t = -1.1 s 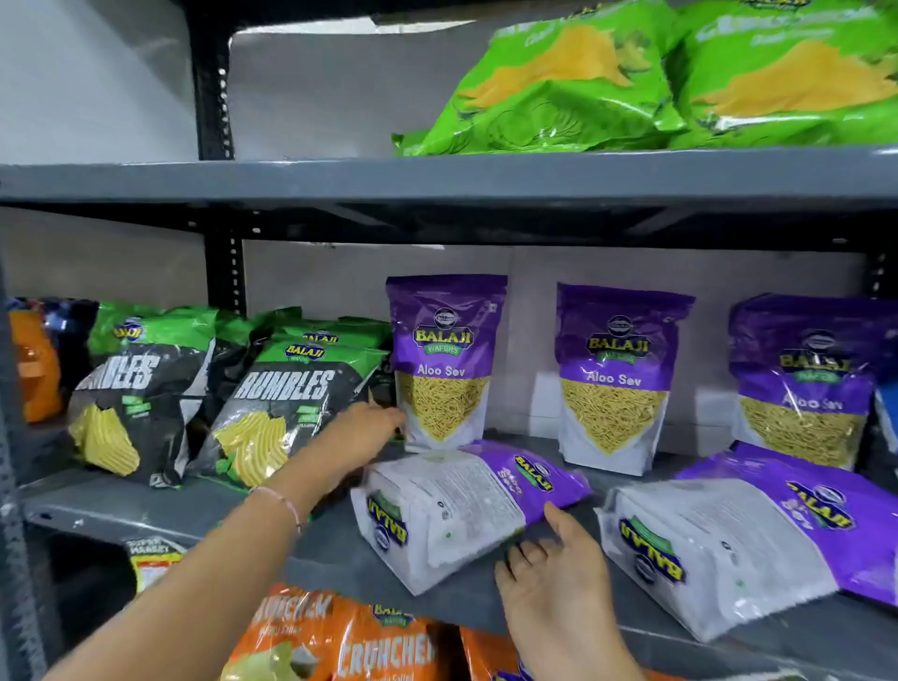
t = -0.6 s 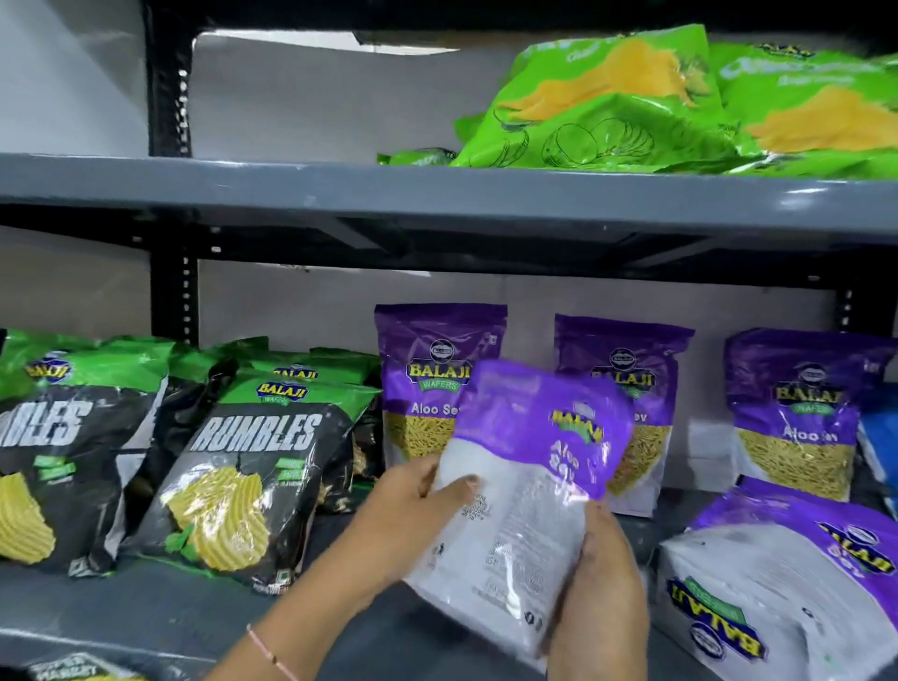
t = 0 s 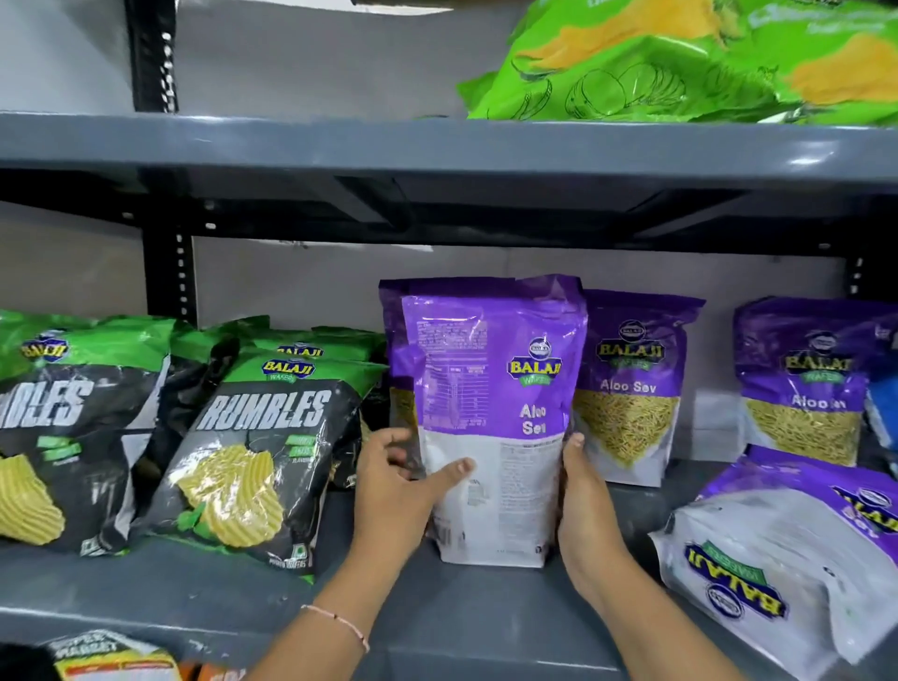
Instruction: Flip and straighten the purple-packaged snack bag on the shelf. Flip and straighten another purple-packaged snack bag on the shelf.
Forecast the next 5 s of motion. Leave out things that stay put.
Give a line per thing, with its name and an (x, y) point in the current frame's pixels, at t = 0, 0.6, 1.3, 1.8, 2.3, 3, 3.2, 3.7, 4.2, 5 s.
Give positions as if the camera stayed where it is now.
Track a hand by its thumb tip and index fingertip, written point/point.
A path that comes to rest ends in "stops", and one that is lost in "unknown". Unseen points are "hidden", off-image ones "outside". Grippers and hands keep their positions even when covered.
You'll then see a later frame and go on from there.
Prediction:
purple Aloo Sev snack bag: (494, 424) (483, 410) (470, 429) (448, 448) stops
purple Aloo Sev snack bag: (783, 555) (783, 555) (783, 555) (783, 555) (793, 558) (669, 440) (674, 440) (679, 441) (690, 432) (763, 455)
left hand: (459, 466)/(424, 438) (428, 434)/(431, 446) (446, 542)/(433, 499) unknown
right hand: (565, 436)/(525, 439) (473, 516)/(520, 445) (470, 588)/(516, 513) unknown

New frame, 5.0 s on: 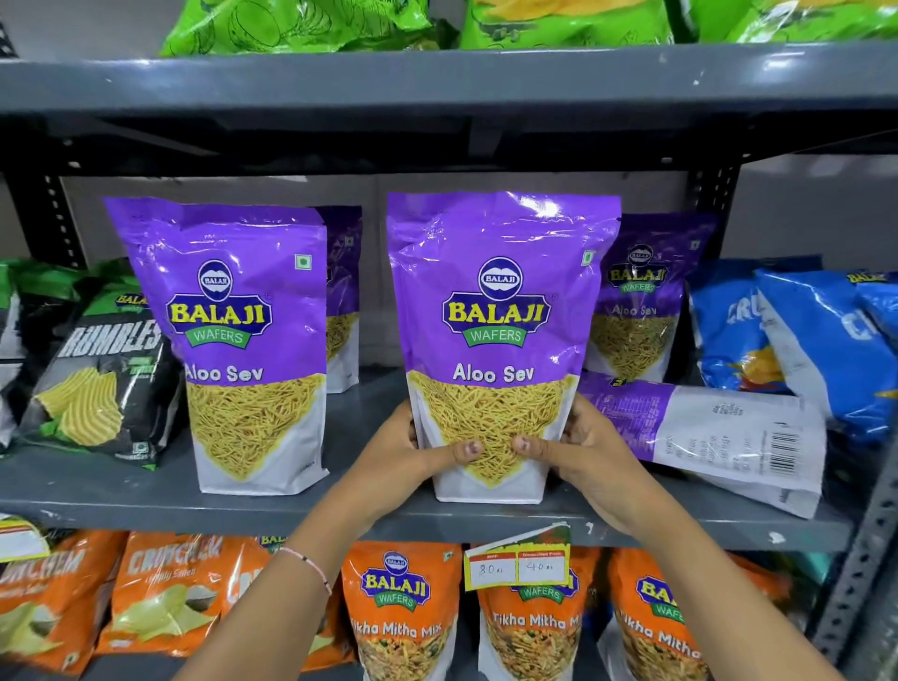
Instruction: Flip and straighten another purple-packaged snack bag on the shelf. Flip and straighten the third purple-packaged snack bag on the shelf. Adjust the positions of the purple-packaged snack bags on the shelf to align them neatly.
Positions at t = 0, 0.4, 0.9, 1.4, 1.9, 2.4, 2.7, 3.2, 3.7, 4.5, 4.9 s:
purple Aloo Sev snack bag: (241, 348) (241, 348) (241, 348) (241, 348) (241, 348) (241, 348) (241, 348) (241, 348) (241, 348) (241, 348) (260, 359)
purple Aloo Sev snack bag: (702, 435) (702, 435) (684, 429) (689, 348) (691, 346) (665, 338) (670, 337) (694, 348) (713, 360) (724, 362) (724, 362)
left hand: (479, 446)/(462, 400) (463, 451)/(420, 399) (705, 456)/(700, 455) (635, 393)/(630, 351) (651, 379)/(634, 391) (609, 393)/(612, 388) (658, 375)/(629, 380) (701, 436)/(649, 397) (725, 450)/(669, 424) (620, 519)/(500, 411) (269, 455)/(202, 400)
right hand: (514, 447)/(518, 396) (559, 419)/(567, 367) (703, 347)/(728, 368) (745, 363)/(717, 378) (734, 396)/(731, 393) (670, 429)/(721, 362) (675, 428)/(681, 385) (701, 457)/(707, 407) (716, 472)/(728, 421) (739, 469)/(775, 433) (303, 490)/(336, 413)

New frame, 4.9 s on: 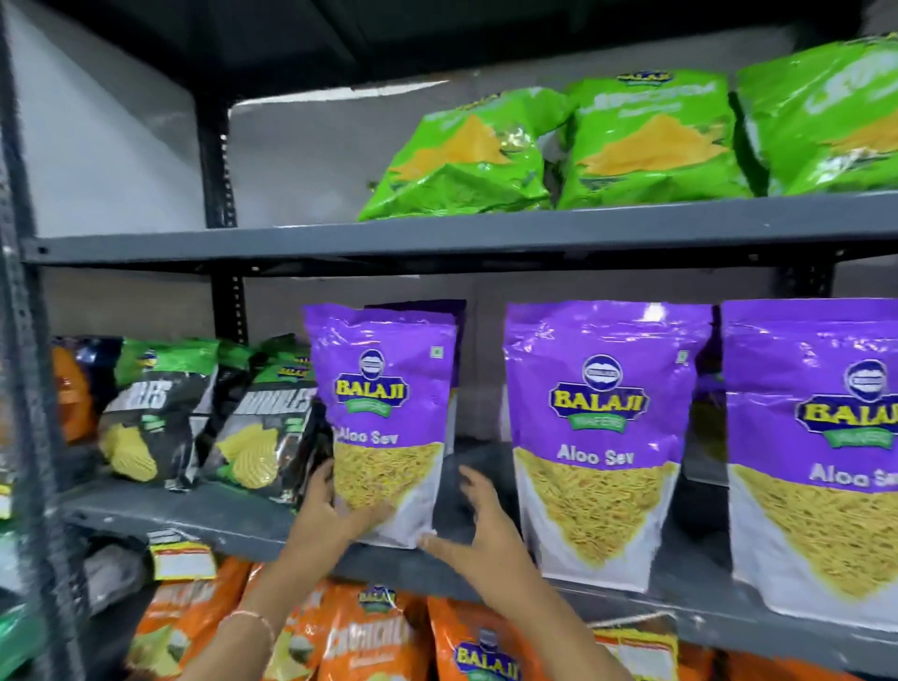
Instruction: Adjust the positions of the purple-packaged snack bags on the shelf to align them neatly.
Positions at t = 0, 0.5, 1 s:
left hand: (388, 510)/(338, 457) (400, 525)/(347, 477) (415, 531)/(322, 465)
right hand: (421, 544)/(447, 478) (421, 546)/(441, 499) (685, 580)/(755, 552)

